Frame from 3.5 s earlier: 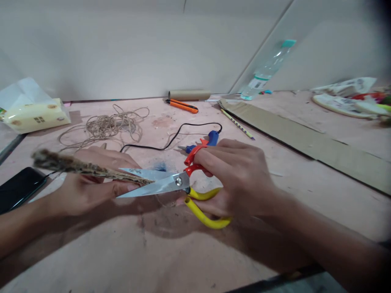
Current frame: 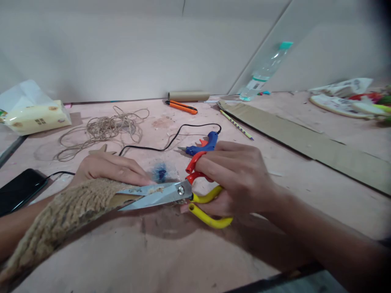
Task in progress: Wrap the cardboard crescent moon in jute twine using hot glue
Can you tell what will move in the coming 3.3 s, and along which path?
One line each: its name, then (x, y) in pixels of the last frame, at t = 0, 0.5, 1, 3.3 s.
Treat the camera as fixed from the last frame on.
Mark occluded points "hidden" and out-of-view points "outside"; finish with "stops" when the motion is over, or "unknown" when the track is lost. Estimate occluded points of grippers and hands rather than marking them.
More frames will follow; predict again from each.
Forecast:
twine-wrapped cardboard crescent moon: hidden (96, 204) (115, 219) (137, 214)
scissors with red and yellow handles: (181, 190) hidden hidden (152, 117)

